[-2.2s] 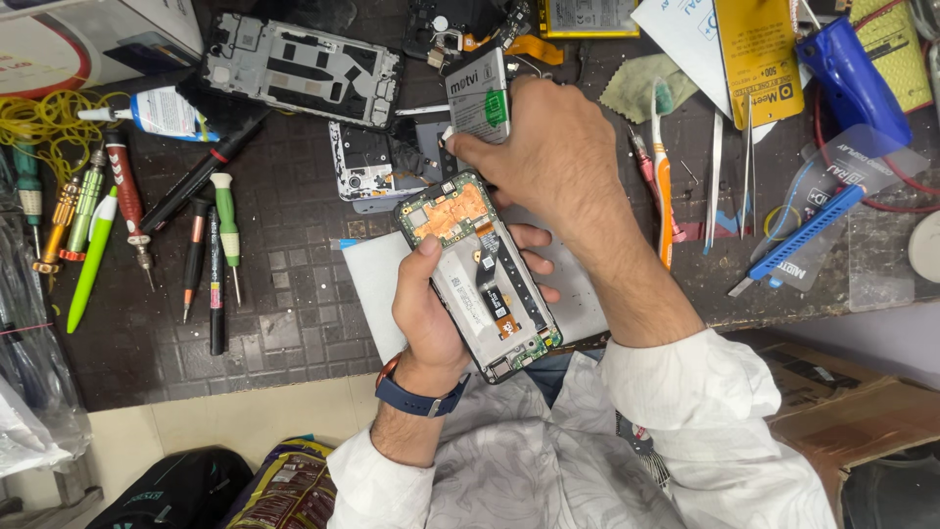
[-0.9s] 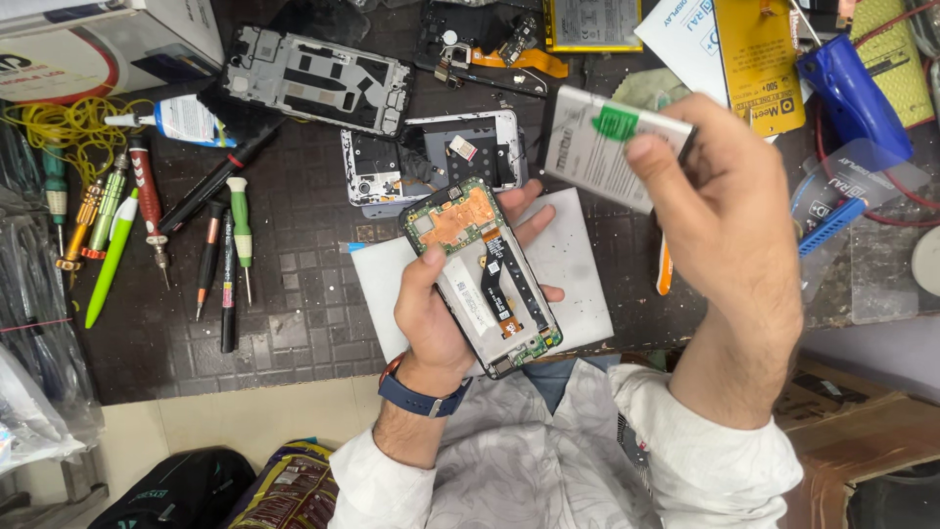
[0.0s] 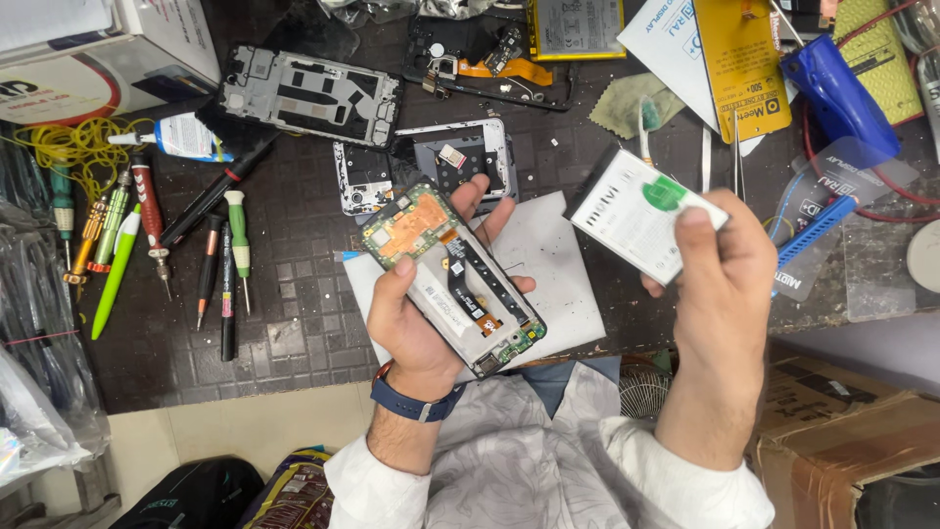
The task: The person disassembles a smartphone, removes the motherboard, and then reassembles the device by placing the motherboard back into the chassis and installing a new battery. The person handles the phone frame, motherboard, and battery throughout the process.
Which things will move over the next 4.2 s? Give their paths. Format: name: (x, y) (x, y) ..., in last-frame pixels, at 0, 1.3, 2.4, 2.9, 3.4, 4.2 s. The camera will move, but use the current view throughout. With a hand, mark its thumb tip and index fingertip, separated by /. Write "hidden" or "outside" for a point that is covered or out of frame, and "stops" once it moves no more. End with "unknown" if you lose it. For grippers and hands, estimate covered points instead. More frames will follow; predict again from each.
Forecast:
open black smartphone with exposed motherboard: (451, 278) (381, 196) (350, 193) (413, 251) (503, 293) (507, 295)
white Motvi battery with green sticker: (646, 215) (589, 299) (587, 298) (604, 305) (627, 330) (523, 320)
left hand: (406, 259)/(454, 182) (257, 193)/(347, 104) (213, 209)/(307, 108) (288, 230)/(427, 149) (429, 239)/(537, 218) (433, 240)/(536, 220)
right hand: (694, 207)/(668, 220) (634, 304)/(609, 302) (632, 305)/(609, 307) (643, 314)/(615, 308) (631, 358)/(650, 317) (541, 355)/(564, 290)

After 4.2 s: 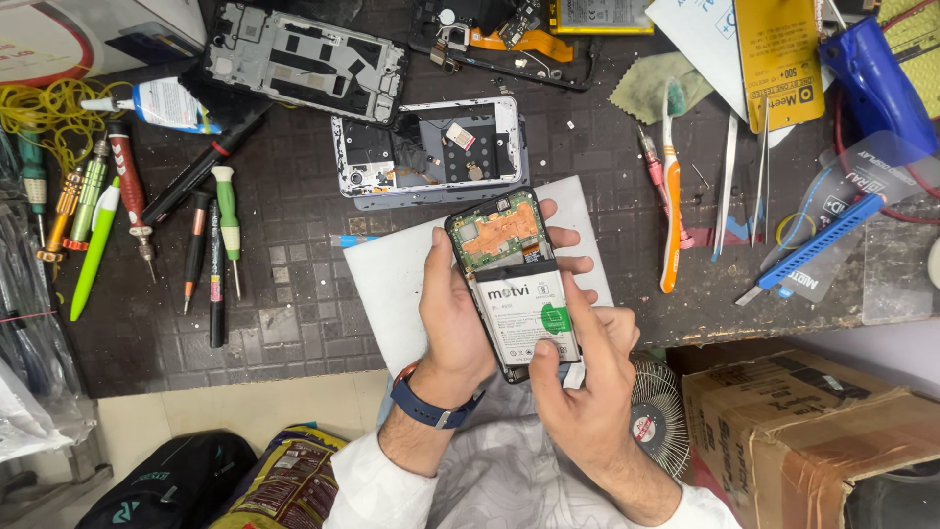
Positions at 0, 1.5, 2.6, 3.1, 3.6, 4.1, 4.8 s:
open black smartphone with exposed motherboard: (513, 285) (510, 280) (510, 281) (510, 281) (515, 278) (519, 276) (535, 284)
left hand: (436, 225)/(546, 207) (505, 280)/(543, 205) (508, 258)/(544, 205) (497, 263)/(544, 207) (504, 262)/(548, 205) (510, 252)/(545, 208) (533, 278)/(553, 222)
right hand: (545, 347)/(572, 282) (524, 339)/(558, 272) (528, 335)/(554, 279) (518, 323)/(533, 265) (524, 313)/(526, 255) (533, 306)/(527, 257) (573, 256)/(584, 194)

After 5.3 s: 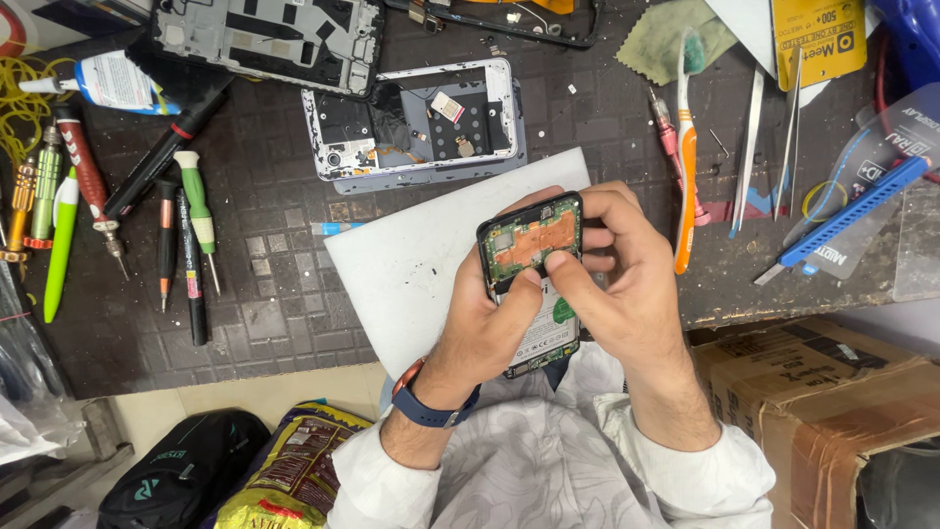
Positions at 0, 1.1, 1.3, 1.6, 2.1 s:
open black smartphone with exposed motherboard: (536, 281) (534, 281) (523, 278) (514, 276) (516, 273)
white Motvi battery with green sticker: (540, 312) (539, 312) (530, 305) (521, 304) (523, 301)
left hand: (530, 276)/(551, 200) (534, 268)/(552, 216) (520, 264)/(541, 226) (513, 261)/(535, 229) (512, 251)/(527, 217)
right hand: (555, 255)/(557, 218) (555, 251)/(556, 215) (556, 264)/(578, 211) (535, 291)/(534, 247) (537, 286)/(526, 239)

